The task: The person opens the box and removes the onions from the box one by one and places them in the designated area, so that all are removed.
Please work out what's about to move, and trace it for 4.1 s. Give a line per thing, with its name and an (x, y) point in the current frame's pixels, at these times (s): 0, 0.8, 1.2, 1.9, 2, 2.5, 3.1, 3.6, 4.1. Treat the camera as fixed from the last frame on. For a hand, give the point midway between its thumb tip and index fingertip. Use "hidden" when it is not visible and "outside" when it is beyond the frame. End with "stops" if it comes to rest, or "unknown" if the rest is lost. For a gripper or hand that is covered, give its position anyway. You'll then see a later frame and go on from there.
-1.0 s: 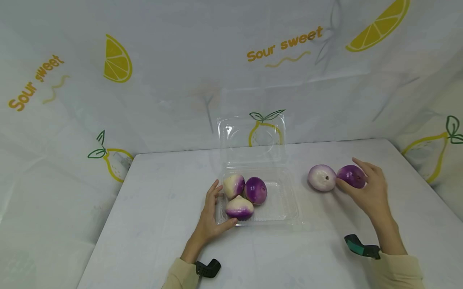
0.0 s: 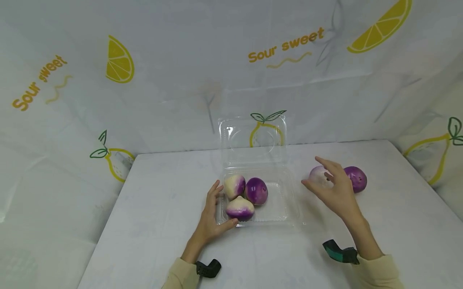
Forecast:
dark purple onion: (256, 192) (256, 192) (256, 192) (256, 192) (256, 192) (257, 191) (261, 187) (272, 179) (287, 174)
right hand: (315, 171) (286, 180) (272, 184) (263, 188) (262, 188) (261, 190) (264, 186) (275, 179) (291, 173)

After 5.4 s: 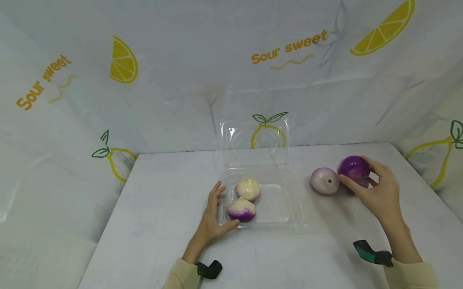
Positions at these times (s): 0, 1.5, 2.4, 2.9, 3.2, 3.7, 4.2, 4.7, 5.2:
dark purple onion: (354, 170) (385, 184) stops
right hand: (359, 168) (393, 179) (391, 181) (390, 181) (391, 181) (384, 174) (353, 167) (319, 168) (278, 181)

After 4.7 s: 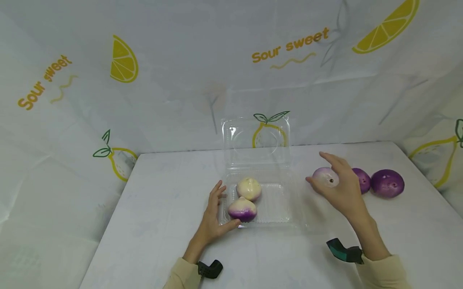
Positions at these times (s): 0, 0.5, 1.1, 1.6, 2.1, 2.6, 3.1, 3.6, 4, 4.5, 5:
purple and cream onion: (249, 189) (249, 189) (249, 189) (248, 189) (247, 189) (249, 186) (251, 186) (260, 186) (273, 186) (293, 186) (319, 191)
right hand: (320, 168) (279, 181) (262, 191) (257, 192) (254, 191) (253, 189) (256, 189) (266, 188) (282, 187) (305, 187) (331, 192)

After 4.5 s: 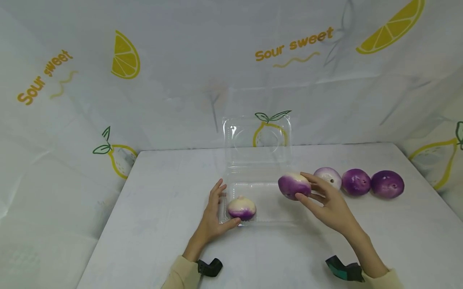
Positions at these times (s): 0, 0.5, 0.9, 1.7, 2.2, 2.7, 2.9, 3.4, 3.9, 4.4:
purple and cream onion: (294, 185) (320, 191) (330, 200) (335, 204) (337, 204) (338, 203) (341, 203) (349, 201) stops
right hand: (306, 187) (332, 192) (343, 199) (346, 201) (347, 201) (343, 206) (346, 205) (356, 203) stops

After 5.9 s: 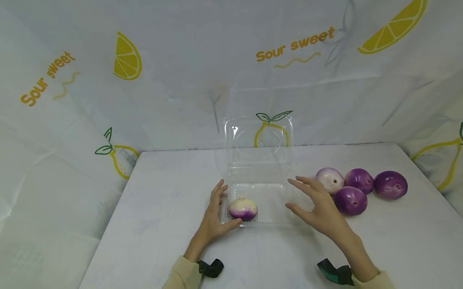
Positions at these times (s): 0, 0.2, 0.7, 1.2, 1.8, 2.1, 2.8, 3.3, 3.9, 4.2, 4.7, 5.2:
purple and cream onion: (243, 210) (243, 210) (243, 210) (243, 208) (243, 200) (242, 197) (244, 191) (245, 191) (250, 187) (254, 186) (268, 184) (290, 182)
right hand: (294, 195) (279, 198) (255, 208) (249, 211) (250, 200) (249, 198) (249, 196) (250, 193) (254, 190) (259, 188) (273, 186) (297, 186)

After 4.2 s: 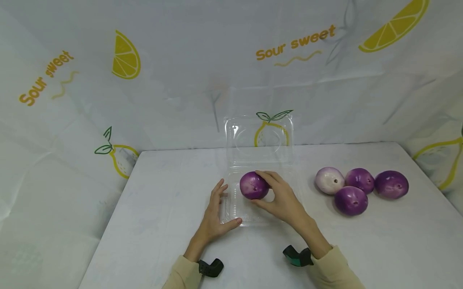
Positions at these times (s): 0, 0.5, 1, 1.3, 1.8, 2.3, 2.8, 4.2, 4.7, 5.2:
purple and cream onion: (254, 185) (268, 183) (291, 182) (306, 181) (335, 179) (365, 180) (386, 185) (388, 203) stops
right hand: (259, 188) (273, 185) (297, 185) (313, 185) (344, 183) (375, 183) (395, 187) (398, 204) stops

